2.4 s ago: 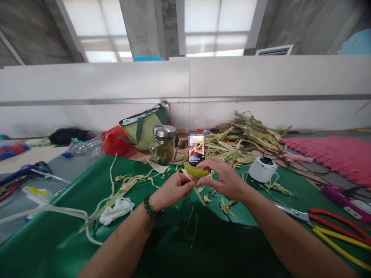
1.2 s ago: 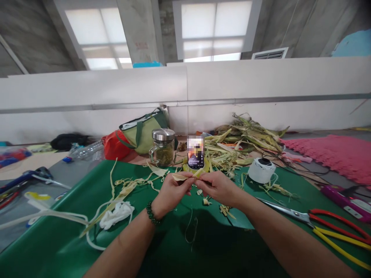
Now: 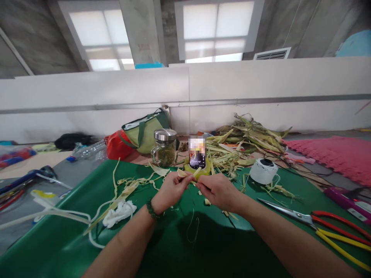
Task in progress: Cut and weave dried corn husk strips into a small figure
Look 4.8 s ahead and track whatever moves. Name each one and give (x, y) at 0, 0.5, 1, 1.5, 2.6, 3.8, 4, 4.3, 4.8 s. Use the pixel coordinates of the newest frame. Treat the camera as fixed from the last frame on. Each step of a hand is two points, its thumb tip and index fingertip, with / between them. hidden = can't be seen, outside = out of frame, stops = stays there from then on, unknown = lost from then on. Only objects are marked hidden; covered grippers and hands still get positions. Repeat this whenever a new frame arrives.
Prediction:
left hand: (198, 176)/(195, 185) (205, 189)/(202, 195) (196, 175)/(195, 179) (194, 174)/(194, 177) (202, 182)/(198, 190) (200, 178)/(203, 174) (200, 175)/(203, 176) (198, 176)/(201, 177) (199, 179)/(202, 177)
right hand: (196, 185)/(201, 193) (197, 180)/(208, 191) (196, 184)/(196, 188) (193, 182)/(194, 186) (201, 170)/(204, 176) (200, 180)/(194, 182) (200, 179)/(198, 182) (200, 181)/(198, 186) (197, 180)/(197, 184)

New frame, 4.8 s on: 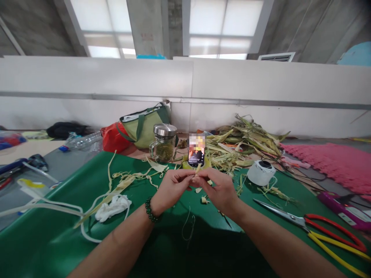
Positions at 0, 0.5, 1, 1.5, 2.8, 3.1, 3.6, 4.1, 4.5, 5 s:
left hand: (198, 177)/(201, 174) (200, 176)/(202, 176) (198, 175)/(198, 174) (199, 177)/(195, 175) (202, 179)/(199, 181) (201, 180)/(200, 178) (199, 184)/(199, 188) (197, 181)/(194, 182) (203, 187)/(200, 185) (201, 178)/(197, 180)
right hand: (196, 177)/(195, 181) (201, 172)/(200, 178) (196, 184)/(196, 189) (200, 183)/(192, 185) (191, 177)/(197, 182) (201, 172)/(201, 167) (198, 177)/(198, 177) (198, 181)/(187, 179) (193, 181)/(190, 187) (197, 175)/(197, 181)

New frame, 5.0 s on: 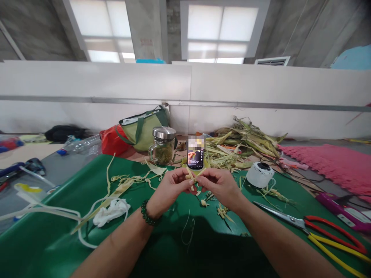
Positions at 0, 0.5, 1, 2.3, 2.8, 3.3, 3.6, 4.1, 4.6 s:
left hand: (200, 181)/(196, 182) (198, 179)/(197, 183) (201, 186)/(193, 178) (201, 186)/(195, 185) (202, 186)/(194, 181) (205, 188)/(196, 182) (201, 187)/(195, 182) (197, 188)/(195, 183) (198, 177)/(197, 179)

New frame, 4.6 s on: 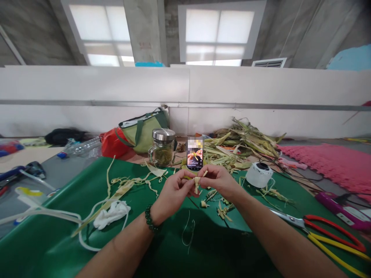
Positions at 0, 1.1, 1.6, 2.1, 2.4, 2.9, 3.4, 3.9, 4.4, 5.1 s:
small woven corn husk piece: (197, 181) (198, 182) (199, 183) (195, 181) (193, 180) (188, 177) (191, 182) stops
left hand: (197, 178)/(196, 180) (196, 182)/(193, 189) (201, 179)/(195, 185) (191, 174)/(189, 184) (189, 175)/(188, 184) (183, 167)/(179, 177) (190, 175)/(187, 185) (188, 173)/(187, 183) (188, 172)/(184, 181) (188, 176)/(185, 186)
right hand: (195, 180)/(200, 180) (196, 181)/(199, 181) (198, 179)/(198, 178) (196, 178)/(195, 178) (191, 184)/(193, 175) (198, 182)/(199, 169) (191, 184)/(194, 175) (199, 182)/(201, 185) (196, 183)/(197, 187) (195, 181)/(200, 192)

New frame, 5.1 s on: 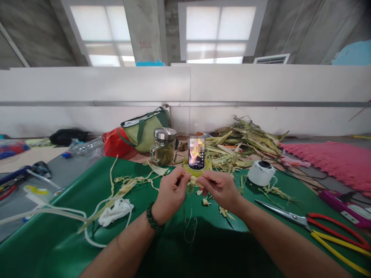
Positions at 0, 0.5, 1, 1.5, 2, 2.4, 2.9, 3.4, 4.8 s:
left hand: (190, 174)/(187, 184) (191, 175)/(187, 184) (194, 170)/(192, 184) (200, 182)/(196, 194) (203, 179)/(200, 169) (196, 184)/(202, 184) (200, 175)/(206, 176) (198, 182)/(202, 180) (186, 166)/(184, 157)
right hand: (197, 179)/(202, 190) (199, 175)/(201, 180) (198, 180)/(199, 183) (198, 177)/(205, 182) (197, 175)/(199, 179) (199, 181)/(203, 188) (202, 171)/(207, 181) (202, 172)/(209, 183) (195, 181)/(203, 191)

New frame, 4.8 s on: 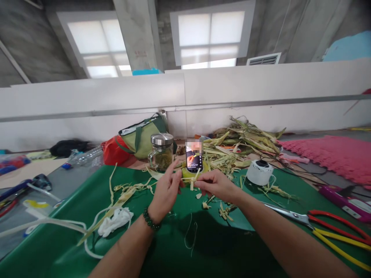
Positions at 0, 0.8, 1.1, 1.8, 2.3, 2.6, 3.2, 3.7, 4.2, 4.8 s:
small woven corn husk piece: (192, 181) (195, 190) (193, 187) (194, 184) (192, 186) (194, 186) (188, 185) (191, 183) (189, 179) (192, 185)
left hand: (182, 170)/(181, 161) (202, 188)/(200, 198) (197, 179)/(195, 184) (198, 184)/(195, 190) (199, 182)/(196, 191) (199, 184)/(195, 195) (194, 181)/(186, 198) (197, 182)/(194, 190) (193, 177)/(194, 182) (196, 187)/(197, 194)
right hand: (192, 184)/(200, 194) (195, 190)/(199, 194) (197, 183)/(197, 191) (200, 182)/(212, 193) (194, 180)/(202, 193) (195, 177)/(201, 192) (191, 188)/(203, 200) (193, 189)/(204, 200) (192, 182)/(196, 188) (194, 182)/(205, 196)

